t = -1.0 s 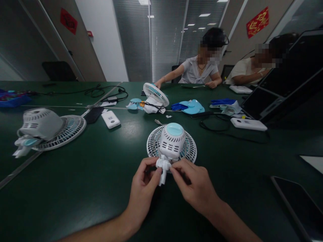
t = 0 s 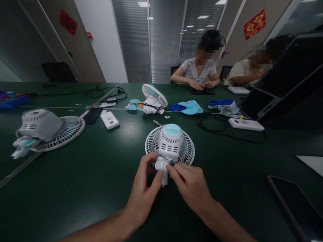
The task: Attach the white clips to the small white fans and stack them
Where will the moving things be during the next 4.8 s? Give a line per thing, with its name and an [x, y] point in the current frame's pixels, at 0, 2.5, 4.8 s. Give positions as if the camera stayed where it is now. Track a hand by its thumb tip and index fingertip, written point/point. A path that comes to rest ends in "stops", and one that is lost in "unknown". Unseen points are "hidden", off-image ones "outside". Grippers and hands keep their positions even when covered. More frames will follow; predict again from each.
small white fan with blue motor cap: [170, 143] outside outside
light blue screw knob: [29, 143] [29, 143] [10, 134]
right hand: [170, 167]/[173, 180] [152, 212]/[149, 179] [242, 148]/[241, 149]

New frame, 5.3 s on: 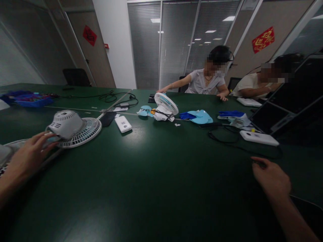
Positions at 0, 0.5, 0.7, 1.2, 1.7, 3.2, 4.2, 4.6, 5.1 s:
small white fan without cap: [72, 128] [76, 127] [76, 127] [77, 126] [79, 138] [187, 155] [190, 156] [190, 156] [189, 154]
white plastic clip bracket: hidden hidden hidden [67, 146] [74, 159] [172, 187] [169, 182] [172, 177] [173, 180]
light blue screw knob: [57, 133] [70, 135] [76, 136] [72, 137] hidden [196, 187] [215, 183] [208, 180] [193, 174]
left hand: [57, 144]/[58, 136] [73, 141]/[76, 135] [79, 140]/[78, 133] [73, 135]/[54, 141] [80, 159]/[72, 166] [171, 199]/[170, 183] [174, 182]/[168, 181] [171, 179]/[171, 174] [174, 188]/[177, 173]
right hand: [254, 163]/[253, 161] [254, 160]/[255, 159] [248, 157]/[249, 151] [224, 156]/[222, 150] [222, 157]/[219, 151] [189, 199]/[185, 187] [195, 188]/[194, 179] [190, 186]/[188, 178] [182, 181]/[183, 183]

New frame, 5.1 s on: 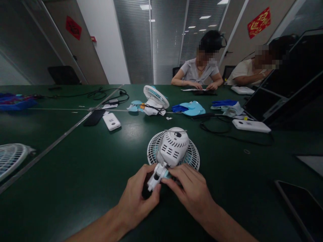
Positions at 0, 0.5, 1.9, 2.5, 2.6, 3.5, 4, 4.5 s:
left hand: [158, 185]/[162, 170] [158, 185]/[161, 168] [157, 183]/[160, 169] [157, 183]/[159, 168] [157, 183]/[160, 168] [157, 182]/[159, 168] [156, 181]/[159, 167] [164, 178]/[159, 161]
right hand: [167, 178]/[169, 180] [171, 179]/[168, 179] [180, 186]/[168, 181] [182, 187]/[167, 179] [183, 183]/[169, 176] [182, 182]/[169, 176] [182, 182]/[169, 175] [184, 188]/[171, 187]

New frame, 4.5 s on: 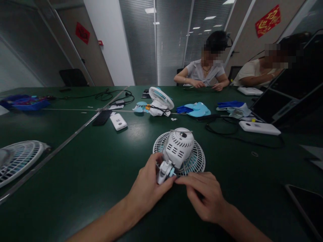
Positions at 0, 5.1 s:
small white fan with blue motor cap: [16, 160] [116, 170]
small white fan without cap: [179, 149] [73, 117]
white plastic clip bracket: [164, 172] [63, 128]
light blue screw knob: [172, 172] [70, 124]
left hand: [170, 177]/[165, 160] [114, 199]/[110, 202]
right hand: [190, 186]/[177, 185] [185, 179]/[176, 179]

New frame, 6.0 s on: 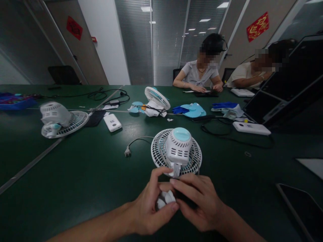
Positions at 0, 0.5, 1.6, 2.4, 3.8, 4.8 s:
white plastic clip bracket: [163, 200] [156, 186] [156, 171] [163, 166] [164, 168] [166, 169]
white screw knob: [171, 197] [191, 180] [183, 172] [177, 168] stops
left hand: [176, 210]/[174, 175] [158, 192]/[162, 163] [162, 172]/[162, 164] [166, 176]/[167, 162] [168, 178]/[170, 161] [168, 178]/[170, 161]
right hand: [183, 198]/[170, 183] [191, 182]/[186, 174] [180, 175]/[182, 168] [178, 171]/[176, 164] [179, 171]/[174, 165] [182, 173]/[175, 166]

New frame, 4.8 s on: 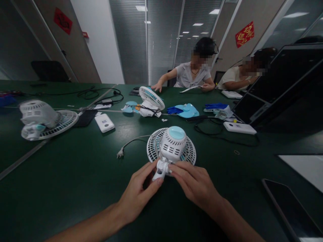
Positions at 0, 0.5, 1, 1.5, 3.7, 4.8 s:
white plastic clip bracket: [160, 171] [162, 170] [160, 170] [157, 169] outside hidden

